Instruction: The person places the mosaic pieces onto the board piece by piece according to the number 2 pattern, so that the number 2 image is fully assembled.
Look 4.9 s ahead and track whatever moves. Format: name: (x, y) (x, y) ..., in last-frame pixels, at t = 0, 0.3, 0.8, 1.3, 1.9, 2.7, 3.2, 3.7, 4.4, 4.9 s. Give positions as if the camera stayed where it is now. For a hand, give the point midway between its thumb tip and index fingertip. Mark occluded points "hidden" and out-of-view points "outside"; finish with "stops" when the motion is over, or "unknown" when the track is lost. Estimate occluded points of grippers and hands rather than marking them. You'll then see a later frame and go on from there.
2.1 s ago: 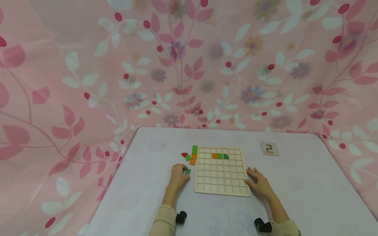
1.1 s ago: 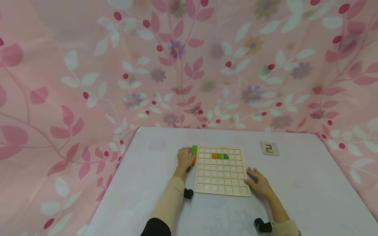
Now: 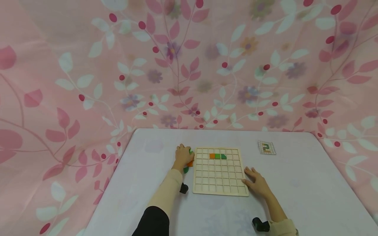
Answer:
light green square tile: (188, 151) (185, 152) (185, 153) (194, 154) (194, 157) (212, 160) (223, 162) stops
left hand: (190, 151) (184, 152) (185, 153) (193, 155) (192, 159) (211, 161) (222, 163) stops

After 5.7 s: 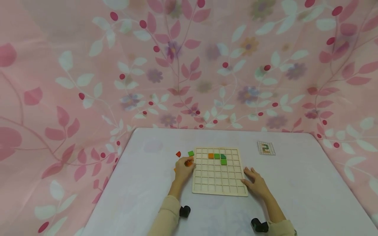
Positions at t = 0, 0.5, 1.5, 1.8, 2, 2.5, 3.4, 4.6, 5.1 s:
light green square tile: (184, 163) (184, 163) (184, 159) (184, 156) stops
dark green quarter-circle tile: (186, 170) (186, 170) (184, 164) (187, 161) (187, 160) (186, 159) (188, 162) (205, 160) (213, 162)
left hand: (193, 162) (179, 160) (185, 165) (184, 162) (185, 162) (187, 160) (187, 163) (204, 162) (213, 163)

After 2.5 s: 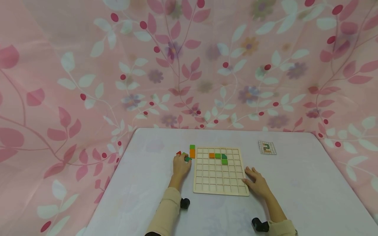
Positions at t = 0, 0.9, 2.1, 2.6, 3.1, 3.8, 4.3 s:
dark green quarter-circle tile: (187, 159) (189, 162) (206, 160) (214, 162) (223, 166) stops
left hand: (188, 160) (188, 163) (205, 162) (214, 163) (223, 167) stops

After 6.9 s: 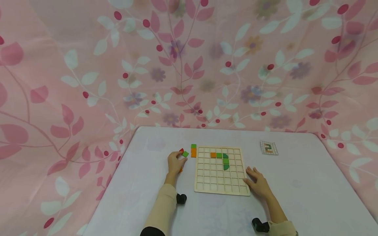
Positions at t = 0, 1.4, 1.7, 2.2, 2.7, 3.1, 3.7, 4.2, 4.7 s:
light green square tile: (185, 154) (194, 159) (205, 162) (215, 165) (217, 167) (218, 167) stops
left hand: (183, 156) (193, 160) (204, 164) (214, 167) (216, 168) stops

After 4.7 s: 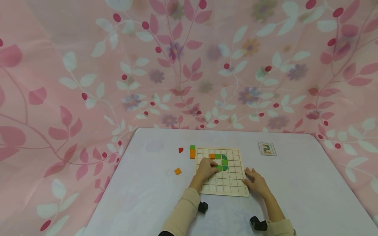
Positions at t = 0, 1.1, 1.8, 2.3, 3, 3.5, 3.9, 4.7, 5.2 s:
orange square tile: (193, 152) (193, 152) (193, 157) hidden hidden (186, 161) stops
orange square tile: (193, 157) (193, 157) (192, 162) (192, 164) stops
left hand: (218, 168) (192, 147) (192, 151) (190, 155) (186, 155) (179, 159) (177, 150) (177, 154) (177, 157)

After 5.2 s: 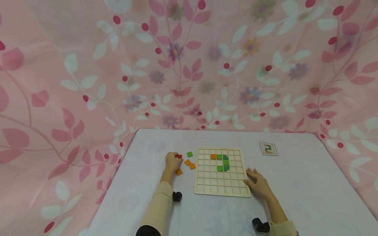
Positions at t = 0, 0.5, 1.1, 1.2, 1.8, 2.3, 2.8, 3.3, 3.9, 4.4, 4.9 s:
red quarter-circle tile: (180, 157) (178, 157) (179, 156) (179, 156) (179, 157) (178, 157) (178, 157) (189, 159) (209, 164) (211, 166) (214, 169)
left hand: (179, 158) (177, 158) (178, 159) (178, 159) (178, 158) (179, 159) (178, 159) (190, 160) (209, 166) (213, 167) (215, 170)

